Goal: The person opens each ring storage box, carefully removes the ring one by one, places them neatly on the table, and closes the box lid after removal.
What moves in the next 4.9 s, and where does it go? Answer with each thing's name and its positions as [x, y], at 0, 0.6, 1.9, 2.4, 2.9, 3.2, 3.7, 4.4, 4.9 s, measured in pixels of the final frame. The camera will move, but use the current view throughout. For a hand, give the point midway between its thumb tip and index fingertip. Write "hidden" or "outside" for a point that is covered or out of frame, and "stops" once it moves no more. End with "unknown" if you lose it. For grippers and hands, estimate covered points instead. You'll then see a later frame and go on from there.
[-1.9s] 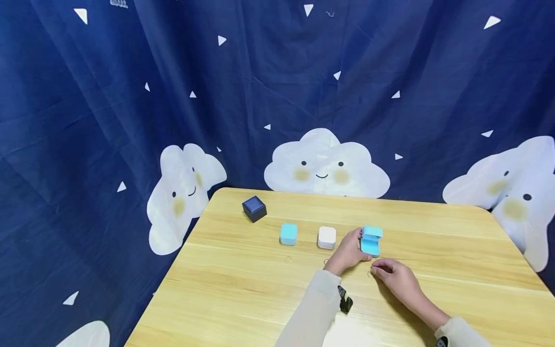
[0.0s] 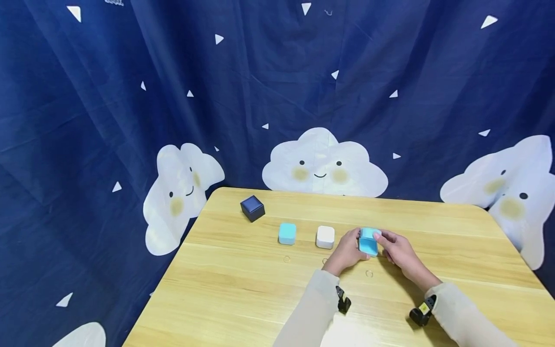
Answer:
left hand: [366, 244] [365, 244] [366, 245] [365, 246] [368, 244] [371, 239] [369, 227] [333, 211] [310, 206]
right hand: [375, 233] [376, 234] [374, 243] [374, 244] [374, 244] [375, 245] [380, 230] [350, 209] [330, 199]

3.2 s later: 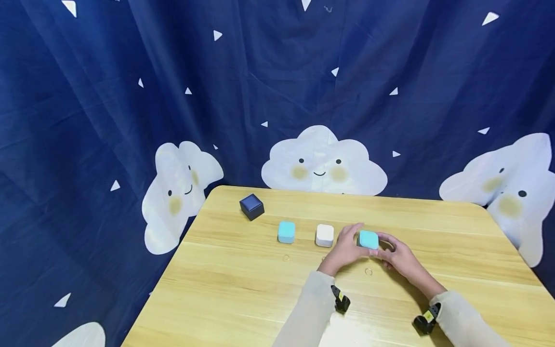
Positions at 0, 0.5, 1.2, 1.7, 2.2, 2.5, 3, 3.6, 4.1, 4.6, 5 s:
left hand: [370, 238] [369, 225] [333, 209] [310, 204] [283, 203] [269, 201] [252, 203] [245, 205] [247, 204] [247, 206] [245, 212]
right hand: [374, 243] [379, 228] [350, 208] [330, 197] [304, 200] [290, 202] [274, 200] [258, 204] [256, 203] [256, 205] [251, 212]

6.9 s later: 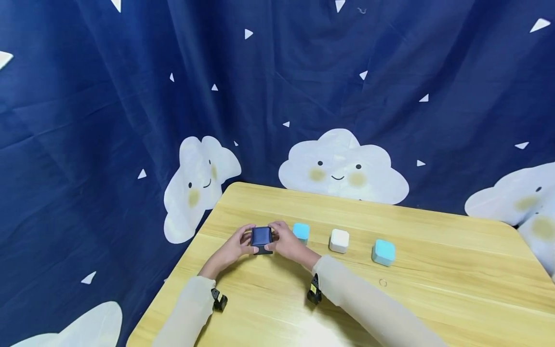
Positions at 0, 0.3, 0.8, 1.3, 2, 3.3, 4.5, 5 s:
dark blue ring box: [262, 239] [263, 244] [267, 250] [272, 258] [288, 273] [339, 296] [381, 301] [404, 303]
left hand: [254, 238] [255, 244] [259, 251] [265, 259] [281, 276] [331, 298] [374, 302] [397, 304]
right hand: [264, 235] [265, 240] [271, 248] [277, 257] [293, 274] [346, 299] [390, 305] [413, 306]

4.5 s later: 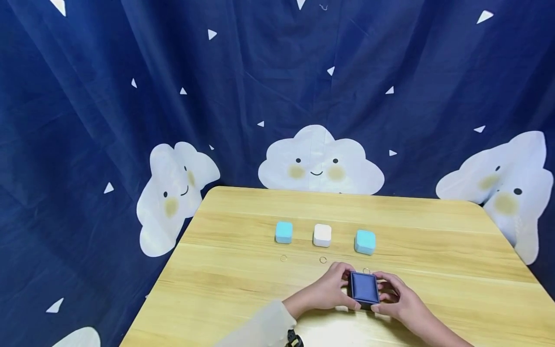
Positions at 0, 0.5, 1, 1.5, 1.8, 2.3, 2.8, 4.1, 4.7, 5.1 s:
dark blue ring box: [363, 290] [385, 290] [401, 286] [413, 277] [415, 271] [415, 259] [415, 251] [414, 249] stops
left hand: [357, 292] [379, 291] [395, 286] [408, 277] [410, 269] [410, 258] [410, 250] stops
right hand: [372, 293] [394, 292] [409, 286] [424, 278] [425, 271] [426, 259] [426, 251] [423, 246] [423, 242] [422, 239]

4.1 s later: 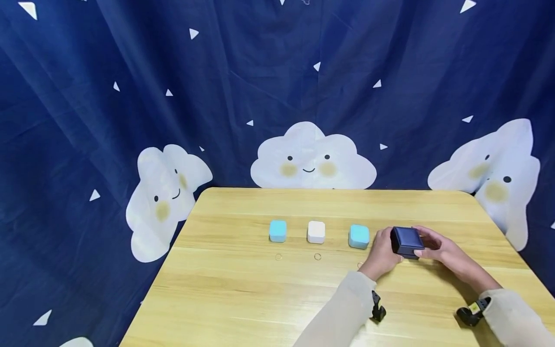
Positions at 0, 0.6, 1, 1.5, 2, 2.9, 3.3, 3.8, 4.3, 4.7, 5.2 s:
thin gold ring: hidden hidden hidden [407, 245] [407, 245] [407, 245] [407, 245] [407, 244] [406, 242] [408, 244] [412, 258]
right hand: [416, 239] [416, 235] [414, 232] [416, 229] [420, 228] [412, 245] [410, 245] [410, 243] [411, 242] [411, 243] [415, 256]

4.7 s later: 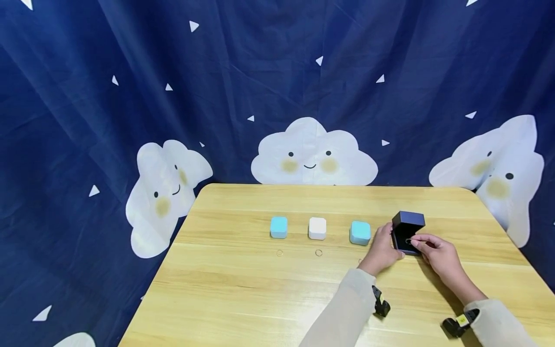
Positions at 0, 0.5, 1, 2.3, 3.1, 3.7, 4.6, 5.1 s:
thin gold ring: [409, 241] [413, 255] [413, 264] [414, 269] stops
right hand: [412, 240] [416, 253] [415, 261] [413, 264] [427, 220] [416, 215] [417, 224] [417, 225]

